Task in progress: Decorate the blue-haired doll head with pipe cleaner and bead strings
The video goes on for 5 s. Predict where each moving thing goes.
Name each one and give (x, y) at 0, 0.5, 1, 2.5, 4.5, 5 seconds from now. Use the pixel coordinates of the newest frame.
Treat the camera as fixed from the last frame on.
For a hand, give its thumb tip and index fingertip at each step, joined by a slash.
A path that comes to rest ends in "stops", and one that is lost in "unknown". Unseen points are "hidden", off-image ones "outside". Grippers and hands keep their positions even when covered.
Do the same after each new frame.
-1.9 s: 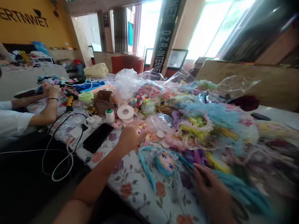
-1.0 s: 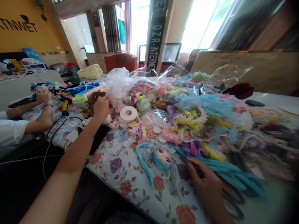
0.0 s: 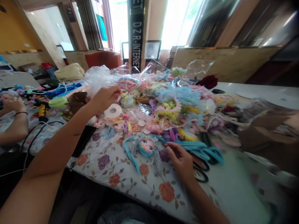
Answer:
colorful bead string: (118, 107) (161, 129) (156, 141) (97, 111) hidden hidden
left hand: (118, 93)/(120, 95) (159, 110)/(161, 113) (160, 112)/(161, 110) (98, 92)/(98, 94) unknown
right hand: (167, 146)/(166, 143) (167, 144)/(171, 132) (162, 143)/(163, 145) (163, 141)/(163, 141) (178, 162)/(177, 163) (175, 155)/(174, 155)

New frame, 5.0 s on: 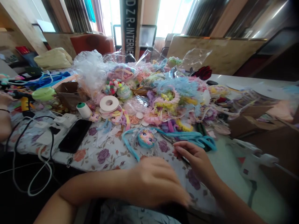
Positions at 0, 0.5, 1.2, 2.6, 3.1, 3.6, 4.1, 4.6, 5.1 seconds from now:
long blue pipe cleaner: (162, 132) (162, 132) (162, 132) (162, 132) (162, 132) (162, 132) (158, 130) (152, 126) (155, 123)
left hand: (165, 184)/(174, 188) (84, 107)/(80, 101) (85, 110)/(78, 103) (101, 99)/(103, 97) (145, 135)/(144, 126) (142, 141)/(139, 138) (134, 124)/(134, 126) (138, 121)/(140, 119) (118, 114)/(122, 110)
right hand: (176, 147)/(174, 147) (173, 136)/(172, 135) (173, 137)/(172, 136) (173, 137)/(172, 136) (168, 141)/(167, 140) (162, 146)/(160, 141) (169, 138)/(165, 137) (162, 128)/(158, 129) (187, 126)/(189, 131)

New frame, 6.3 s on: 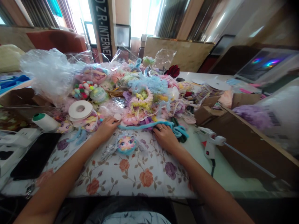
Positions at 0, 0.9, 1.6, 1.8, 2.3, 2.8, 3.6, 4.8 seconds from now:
long blue pipe cleaner: (140, 127) (152, 121) (149, 119) (142, 120) (143, 120) (143, 119) (140, 121) (139, 123)
black-handled scissors: (156, 129) (158, 131) (160, 131) (162, 133) (163, 135) (159, 138) (155, 130) (154, 133)
left hand: (116, 126)/(121, 124) (149, 132)/(154, 128) (136, 126)/(140, 126) (117, 126)/(120, 127) (138, 122)/(138, 128) (134, 119)/(134, 124) (115, 124)/(121, 125) (121, 107)/(124, 107)
right hand: (155, 132)/(153, 131) (158, 134)/(159, 128) (160, 133)/(160, 127) (161, 133)/(163, 130) (161, 137)/(164, 134) (159, 141)/(161, 136) (153, 133)/(155, 127) (154, 135)/(155, 129)

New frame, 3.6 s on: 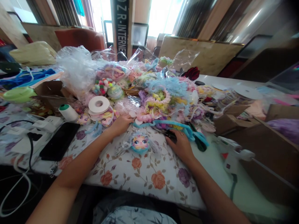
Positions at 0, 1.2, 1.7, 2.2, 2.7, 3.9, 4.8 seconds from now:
left hand: (129, 123)/(134, 124) (136, 106)/(139, 106) (134, 108)/(137, 108) (134, 123)/(139, 123) (126, 121)/(130, 121) (126, 142)/(124, 132) (131, 141)/(134, 133)
right hand: (167, 137)/(169, 131) (168, 139)/(169, 133) (167, 139)/(168, 133) (167, 139)/(168, 133) (168, 139)/(169, 135) (168, 140)/(170, 135) (148, 148)/(153, 135)

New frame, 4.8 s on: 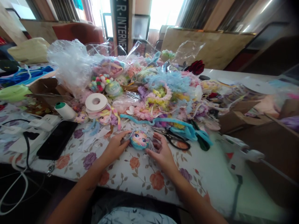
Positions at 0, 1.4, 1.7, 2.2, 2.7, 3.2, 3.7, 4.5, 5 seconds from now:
left hand: (129, 140)/(132, 132) (130, 136)/(130, 130) (146, 145)/(156, 144) (148, 149)/(153, 150) (153, 161)/(156, 158) (147, 146)/(158, 135) (150, 143)/(152, 144) (150, 148)/(152, 141) (126, 137)/(136, 124)
right hand: (146, 148)/(152, 134) (156, 151)/(156, 149) (157, 158)/(155, 159) (155, 144)/(155, 139) (158, 140)/(158, 136) (160, 144)/(159, 138) (170, 164)/(168, 163) (161, 141)/(160, 137) (147, 143)/(147, 141)

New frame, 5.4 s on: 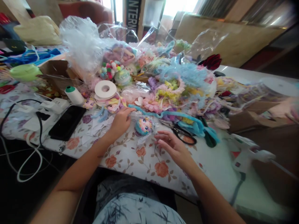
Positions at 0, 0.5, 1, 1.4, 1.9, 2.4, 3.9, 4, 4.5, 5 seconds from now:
black-handled scissors: (177, 131) (176, 131) (176, 132) (177, 132) (188, 145) (165, 176) (154, 169) stops
left hand: (128, 117)/(136, 110) (140, 152)/(133, 144) (125, 145)/(126, 146) (113, 142)/(116, 140) (132, 145)/(132, 143) (130, 148)/(131, 148) (130, 149)/(132, 151) (130, 149)/(132, 151) (130, 146)/(132, 147) (130, 146)/(131, 148)
right hand: (158, 140)/(157, 133) (178, 139)/(178, 137) (184, 138)/(183, 139) (182, 138)/(184, 136) (195, 150)/(192, 147) (173, 186)/(172, 189) (151, 174)/(159, 182) (151, 174)/(159, 183) (153, 171)/(162, 184) (151, 171)/(162, 185)

